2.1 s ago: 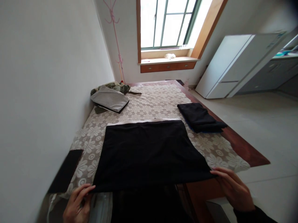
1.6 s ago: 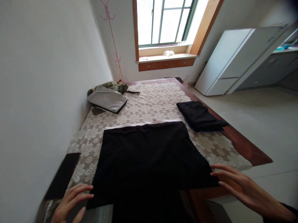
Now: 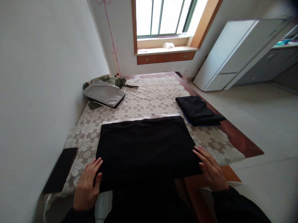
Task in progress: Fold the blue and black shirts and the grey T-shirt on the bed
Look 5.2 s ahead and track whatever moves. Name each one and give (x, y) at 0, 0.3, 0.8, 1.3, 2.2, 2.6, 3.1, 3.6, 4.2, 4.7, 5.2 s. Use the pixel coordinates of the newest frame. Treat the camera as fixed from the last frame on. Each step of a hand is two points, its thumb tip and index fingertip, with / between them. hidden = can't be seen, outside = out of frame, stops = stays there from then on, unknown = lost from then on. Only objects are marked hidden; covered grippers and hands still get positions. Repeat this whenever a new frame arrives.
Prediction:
black shirt with white trim: (145, 149) (145, 150) (147, 153) (145, 130) stops
left hand: (100, 175)/(102, 161) (95, 197)/(97, 185) (88, 197)/(95, 189) (87, 122)/(89, 124) (103, 121)/(102, 122) (103, 121)/(102, 122) (104, 122)/(103, 122) (104, 123)/(103, 121) (107, 124)/(108, 120) (136, 148)/(138, 138) (143, 139)/(142, 126)
right hand: (199, 164)/(194, 151) (203, 174)/(207, 167) (212, 173)/(205, 168) (197, 112)/(195, 112) (177, 115)/(178, 114) (172, 118)/(178, 107) (179, 117)/(174, 117) (179, 117)/(175, 114) (178, 117)/(176, 113) (161, 142)/(156, 132) (148, 139)/(144, 129)

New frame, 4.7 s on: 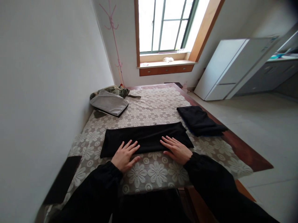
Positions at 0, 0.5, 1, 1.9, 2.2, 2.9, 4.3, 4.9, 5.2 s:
left hand: (139, 158)/(141, 147) (146, 149)/(145, 135) (148, 150)/(141, 133) (138, 141)/(135, 131) (141, 137)/(141, 128) (133, 137)/(130, 128) (117, 141)/(116, 132) (140, 137)/(139, 128) (140, 136)/(136, 128)
right hand: (164, 152)/(159, 142) (150, 148)/(147, 138) (153, 146)/(153, 145) (146, 141)/(146, 130) (143, 138)/(140, 129) (156, 134)/(157, 124) (173, 135)/(172, 126) (141, 137)/(139, 128) (142, 137)/(140, 128)

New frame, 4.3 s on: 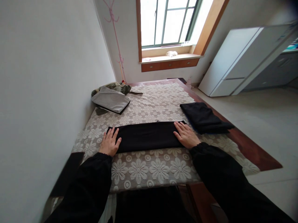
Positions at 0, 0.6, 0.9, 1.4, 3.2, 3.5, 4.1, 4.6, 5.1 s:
left hand: (119, 138)/(118, 129) (142, 134)/(141, 125) (141, 133)/(138, 125) (141, 134)/(138, 125) (146, 127)/(143, 120) (147, 128)/(143, 120) (137, 127)/(139, 121) (121, 127)/(126, 122) (121, 130)/(123, 125)
right hand: (176, 132)/(174, 123) (143, 134)/(141, 125) (144, 134)/(142, 125) (144, 135)/(143, 125) (144, 126)/(142, 122) (144, 126)/(142, 122) (157, 126)/(154, 120) (173, 123)/(170, 121) unknown

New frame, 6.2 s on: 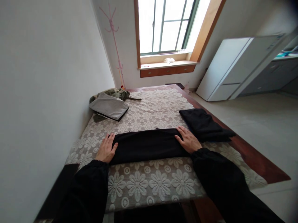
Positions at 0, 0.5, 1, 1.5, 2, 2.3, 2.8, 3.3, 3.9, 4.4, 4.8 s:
left hand: (116, 143)/(115, 135) (116, 144)/(115, 135) (116, 144)/(115, 135) (116, 144)/(115, 135) (114, 142)/(109, 135) stops

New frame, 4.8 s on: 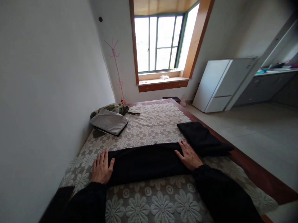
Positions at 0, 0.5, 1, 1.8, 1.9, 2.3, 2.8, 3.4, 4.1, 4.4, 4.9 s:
left hand: (111, 160)/(106, 152) (111, 165)/(120, 155) (117, 163)/(122, 155) (131, 166)/(134, 156) (138, 162)/(135, 156) (147, 165)/(141, 151) (154, 165)/(150, 151) (166, 165)/(160, 156) (177, 164)/(171, 152) (180, 163)/(175, 153) (185, 167)/(182, 152)

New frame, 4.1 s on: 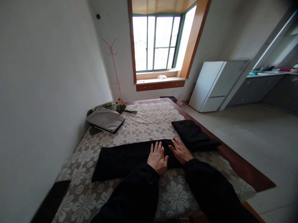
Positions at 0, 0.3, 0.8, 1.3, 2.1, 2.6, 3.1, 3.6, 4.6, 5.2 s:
left hand: (169, 158)/(164, 147) (173, 157)/(169, 148) (177, 160)/(175, 147) (170, 161)/(166, 147) (144, 161)/(139, 147) (142, 162)/(138, 148) (129, 162)/(126, 148) (128, 164)/(125, 149) (121, 162)/(119, 150) (100, 169)/(95, 160)
right hand: (169, 146)/(170, 139) (170, 146)/(170, 139) (170, 146)/(169, 139) (171, 147)/(170, 139) (170, 147)/(169, 139) (170, 147)/(170, 139) (170, 147)/(169, 139) (170, 148)/(167, 139) (161, 156)/(159, 144) (164, 155)/(162, 144)

